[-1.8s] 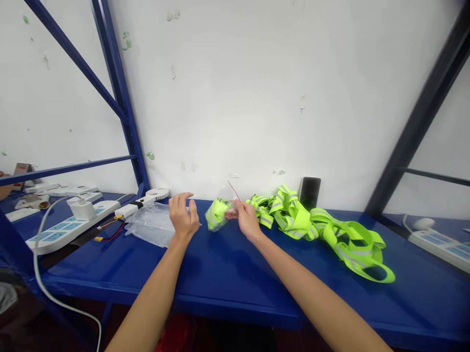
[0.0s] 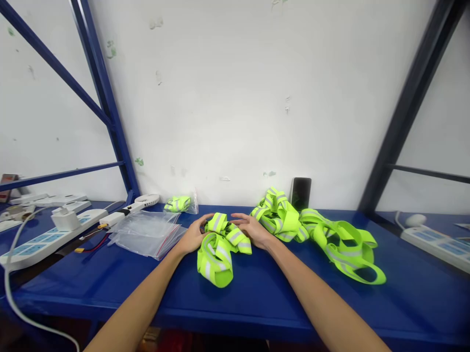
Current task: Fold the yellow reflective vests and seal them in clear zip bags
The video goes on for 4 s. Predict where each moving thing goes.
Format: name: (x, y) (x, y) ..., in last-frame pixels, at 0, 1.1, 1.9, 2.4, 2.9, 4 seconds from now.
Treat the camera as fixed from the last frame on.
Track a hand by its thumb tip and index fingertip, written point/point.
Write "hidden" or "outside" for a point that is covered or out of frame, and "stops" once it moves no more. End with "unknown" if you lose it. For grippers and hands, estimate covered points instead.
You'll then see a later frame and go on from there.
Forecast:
yellow reflective vest: (220, 246) (219, 248) (217, 253) (217, 263) (219, 260) (215, 264)
left hand: (217, 231)/(217, 215) (214, 227)/(212, 205) (207, 211)/(209, 208) (209, 212)/(215, 204) (217, 220)/(219, 217) (213, 212)/(210, 202)
right hand: (237, 230)/(231, 216) (240, 209)/(236, 206) (231, 214)/(222, 220) (226, 222)/(222, 219) (228, 219)/(226, 204) (229, 214)/(219, 207)

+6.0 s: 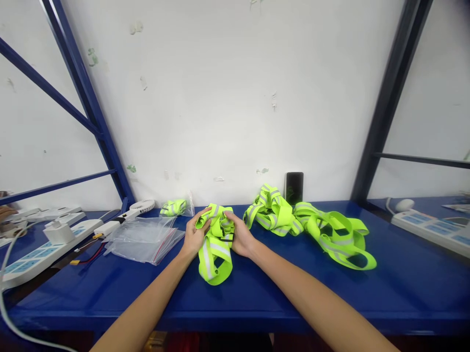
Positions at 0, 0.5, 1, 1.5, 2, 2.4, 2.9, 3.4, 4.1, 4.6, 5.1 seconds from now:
yellow reflective vest: (216, 242) (218, 240) (218, 230) (217, 229) (220, 227) (217, 233) (217, 237) (218, 239) (214, 230) (218, 211) (227, 210)
clear zip bag: hidden hidden hidden hidden hidden hidden hidden hidden (154, 239) (166, 214) (188, 219)
left hand: (213, 219)/(211, 209) (213, 220)/(199, 200) (221, 230)/(220, 221) (217, 223)/(208, 204) (223, 233)/(219, 208) (222, 234)/(222, 217) (222, 229)/(215, 236) (219, 235)/(216, 223) (169, 226)/(172, 219) (189, 207)/(196, 201) (217, 226)/(213, 202)
right hand: (224, 213)/(215, 218) (220, 220)/(221, 216) (227, 219)/(223, 208) (237, 226)/(220, 212) (225, 232)/(221, 233) (223, 234)/(218, 221) (216, 228)/(218, 221) (216, 250)/(210, 228) (221, 236)/(217, 219) (226, 218)/(229, 203) (232, 216)/(234, 201)

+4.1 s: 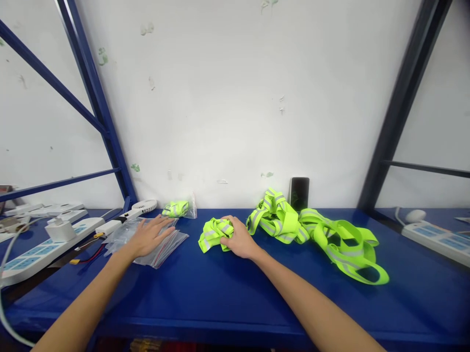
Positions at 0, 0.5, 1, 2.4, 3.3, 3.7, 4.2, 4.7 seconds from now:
yellow reflective vest: (216, 234) (222, 215) (231, 214) (226, 228) (229, 228) (231, 233) (223, 230) (226, 231)
clear zip bag: (154, 241) (169, 216) (190, 221) (195, 236) (192, 229) (195, 233) stops
left hand: (171, 228)/(174, 220) (192, 209)/(199, 203) (220, 229)/(217, 205) (228, 238)/(224, 223) (226, 238)/(223, 214) (230, 243)/(231, 222) (227, 241)/(224, 221) (230, 241)/(225, 224)
right hand: (223, 240)/(220, 222) (229, 222)/(233, 206) (236, 220)/(238, 205) (231, 231)/(232, 220) (229, 224)/(231, 224) (226, 229)/(226, 231) (224, 244)/(221, 218) (223, 231)/(223, 230)

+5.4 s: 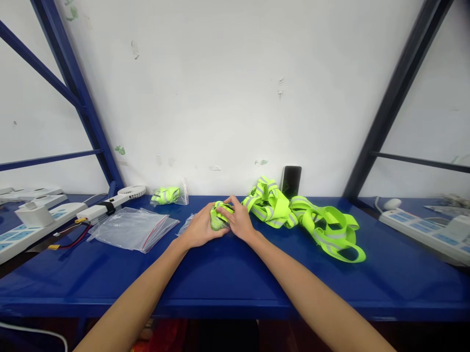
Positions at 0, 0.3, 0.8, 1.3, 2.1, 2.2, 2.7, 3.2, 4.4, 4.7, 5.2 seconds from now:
yellow reflective vest: (220, 216) (214, 213) (210, 219) (197, 227) (201, 226) (201, 226) (201, 227) (198, 237) (203, 240) stops
clear zip bag: (189, 225) (186, 225) (190, 224) (196, 227) (202, 226) (202, 226) (203, 226) (198, 235) (202, 237) stops
left hand: (227, 229)/(225, 207) (222, 223)/(218, 207) (223, 227)/(219, 212) (228, 232)/(228, 204) (223, 216)/(222, 211) (223, 218)/(222, 214) (221, 217)/(215, 216) (212, 195)/(208, 206) (212, 202)/(213, 208) stops
right hand: (219, 208)/(225, 207) (222, 213)/(217, 210) (218, 224)/(215, 221) (221, 217)/(216, 224) (227, 206)/(227, 220) (224, 216)/(226, 223) (226, 217)/(224, 220) (221, 213)/(223, 214) (220, 211)/(219, 215) stops

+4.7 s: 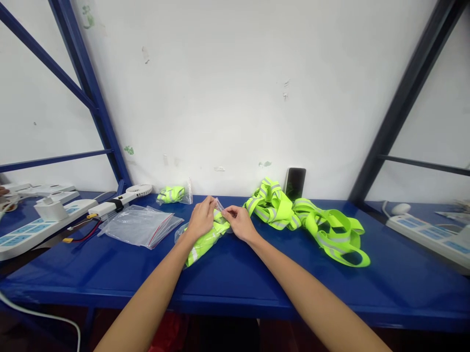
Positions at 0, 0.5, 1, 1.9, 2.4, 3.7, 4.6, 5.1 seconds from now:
left hand: (216, 201)/(217, 208) (217, 201)/(218, 208) (222, 207)/(223, 210) (219, 204)/(223, 210) (218, 205)/(223, 208) (222, 207)/(223, 210) (212, 200)/(213, 205) (206, 196)/(209, 199)

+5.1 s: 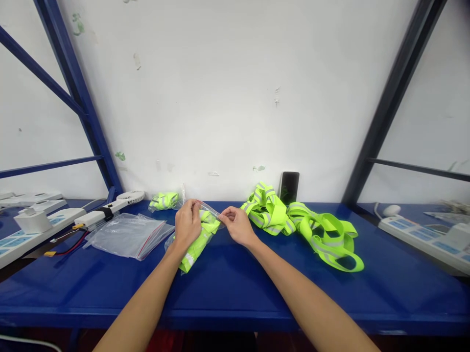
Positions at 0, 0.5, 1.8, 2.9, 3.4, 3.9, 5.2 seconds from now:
yellow reflective vest: (200, 241) (200, 237) (216, 276) (226, 271) (226, 270) (227, 270) (220, 270)
clear zip bag: (199, 237) (200, 233) (215, 277) (225, 273) (226, 271) (227, 271) (221, 272)
left hand: (199, 203)/(202, 205) (196, 201)/(199, 203) (214, 240)/(209, 244) (218, 234)/(211, 241) (216, 233)/(213, 239) (220, 235)/(215, 242) (218, 234)/(200, 243)
right hand: (220, 216)/(221, 219) (220, 213)/(221, 216) (216, 233)/(218, 241) (217, 230)/(220, 238) (220, 227)/(221, 234) (219, 233)/(219, 237) (220, 228)/(222, 236)

